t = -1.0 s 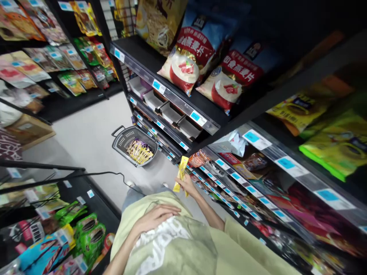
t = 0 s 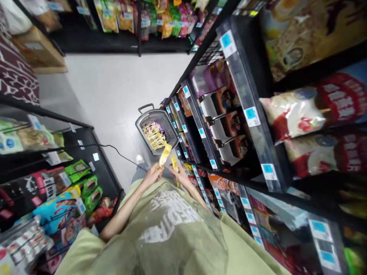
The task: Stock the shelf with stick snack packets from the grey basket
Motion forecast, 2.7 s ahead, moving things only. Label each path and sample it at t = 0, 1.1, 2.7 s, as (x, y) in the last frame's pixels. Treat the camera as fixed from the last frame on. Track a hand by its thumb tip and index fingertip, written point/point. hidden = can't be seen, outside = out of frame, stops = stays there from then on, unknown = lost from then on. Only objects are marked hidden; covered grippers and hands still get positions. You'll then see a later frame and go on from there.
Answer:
yellow stick snack packet: (175, 169) (191, 148) (161, 140)
yellow stick snack packet: (165, 156) (181, 147) (155, 139)
left hand: (164, 167)/(164, 168) (184, 151)/(182, 155) (156, 141)/(156, 142)
right hand: (170, 169)/(170, 166) (186, 148)/(190, 152) (164, 140)/(161, 140)

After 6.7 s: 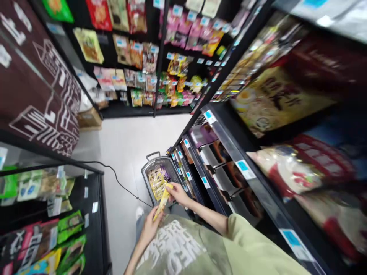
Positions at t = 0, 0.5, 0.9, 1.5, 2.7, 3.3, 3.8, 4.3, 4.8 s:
yellow stick snack packet: (163, 202) (164, 213) (168, 218) (158, 221) (163, 232) (164, 233) (159, 228) (156, 228) (155, 224)
left hand: (163, 211)/(163, 208) (155, 218)/(153, 207) (157, 223)/(156, 215) (142, 239)/(144, 226) (150, 250)/(150, 242) (151, 252)/(153, 243) (149, 254)/(148, 254) (145, 248)/(145, 248) (142, 245)/(148, 237)
right hand: (165, 189)/(166, 191) (181, 211)/(178, 212) (165, 229)/(169, 211) (158, 230)/(157, 213) (164, 240)/(162, 225) (163, 241)/(163, 231) (149, 258)/(152, 226) (143, 250)/(148, 229) (140, 254)/(147, 231)

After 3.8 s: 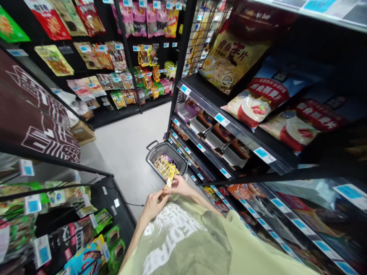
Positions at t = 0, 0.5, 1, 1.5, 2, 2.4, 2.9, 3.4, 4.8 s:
left hand: (168, 195)/(167, 198) (163, 193)/(164, 195) (161, 191)/(164, 189) (163, 190)/(163, 190) (163, 189)/(164, 189) (161, 188)/(164, 189) (163, 189)/(163, 189) (162, 190)/(160, 186) (168, 178)/(168, 182)
right hand: (167, 195)/(164, 180) (162, 193)/(162, 183) (161, 194)/(162, 183) (162, 186)/(163, 182) (163, 182)/(164, 183) (163, 181)/(164, 183) (165, 177)/(164, 181) (165, 179)/(164, 176) (170, 187)/(167, 181)

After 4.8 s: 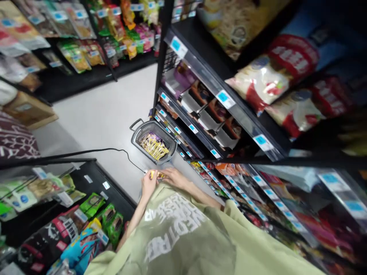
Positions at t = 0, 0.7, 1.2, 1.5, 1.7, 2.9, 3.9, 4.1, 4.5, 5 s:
yellow stick snack packet: (157, 175) (158, 128) (164, 114) hidden hidden hidden hidden hidden hidden hidden
yellow stick snack packet: hidden hidden hidden hidden hidden hidden (158, 156) (159, 157) (160, 159) (163, 164)
left hand: (158, 171)/(158, 173) (160, 161)/(161, 160) (162, 160)/(164, 160) (162, 160)/(164, 160) (162, 161)/(164, 161) (162, 163)/(163, 163) (160, 172)/(158, 166) (159, 173)/(157, 164) unknown
right hand: (161, 180)/(158, 173) (159, 128)/(157, 128) (160, 122)/(160, 120) unknown

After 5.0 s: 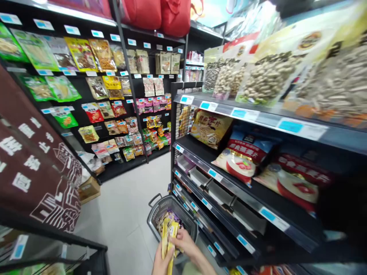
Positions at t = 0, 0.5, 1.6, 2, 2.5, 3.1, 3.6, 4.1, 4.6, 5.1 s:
yellow stick snack packet: (165, 238) (211, 242) outside outside (221, 231) (238, 247) (238, 252) (236, 251) (233, 262) (241, 254)
yellow stick snack packet: (172, 243) (220, 242) outside outside outside outside outside outside outside outside
left hand: (173, 245)/(173, 236) (220, 261)/(213, 256) outside outside (237, 244)/(228, 253) (255, 267)/(243, 274) (255, 271)/outside (255, 273)/outside outside/(247, 272) outside
right hand: (169, 239)/(171, 236) (226, 225)/(217, 227) (274, 266)/(272, 267) (284, 267)/(278, 273) outside outside outside outside outside outside

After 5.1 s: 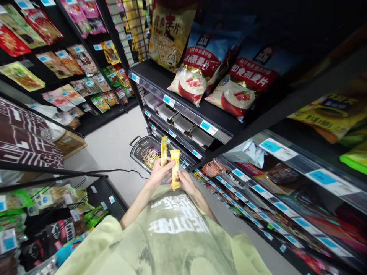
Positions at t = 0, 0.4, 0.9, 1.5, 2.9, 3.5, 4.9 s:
yellow stick snack packet: (164, 152) (157, 152) (158, 151) hidden (152, 153) (160, 160) (148, 173)
yellow stick snack packet: (175, 169) (171, 169) (172, 169) (172, 171) (172, 174) (180, 167) (163, 160)
left hand: (176, 162)/(173, 163) (169, 157)/(167, 162) (168, 155)/(165, 165) unknown
right hand: (178, 170)/(167, 177) (173, 172)/(165, 177) (173, 171)/(165, 178) (173, 172)/(166, 180) (172, 172)/(166, 176) (172, 170)/(170, 172) (161, 158)/(161, 159)

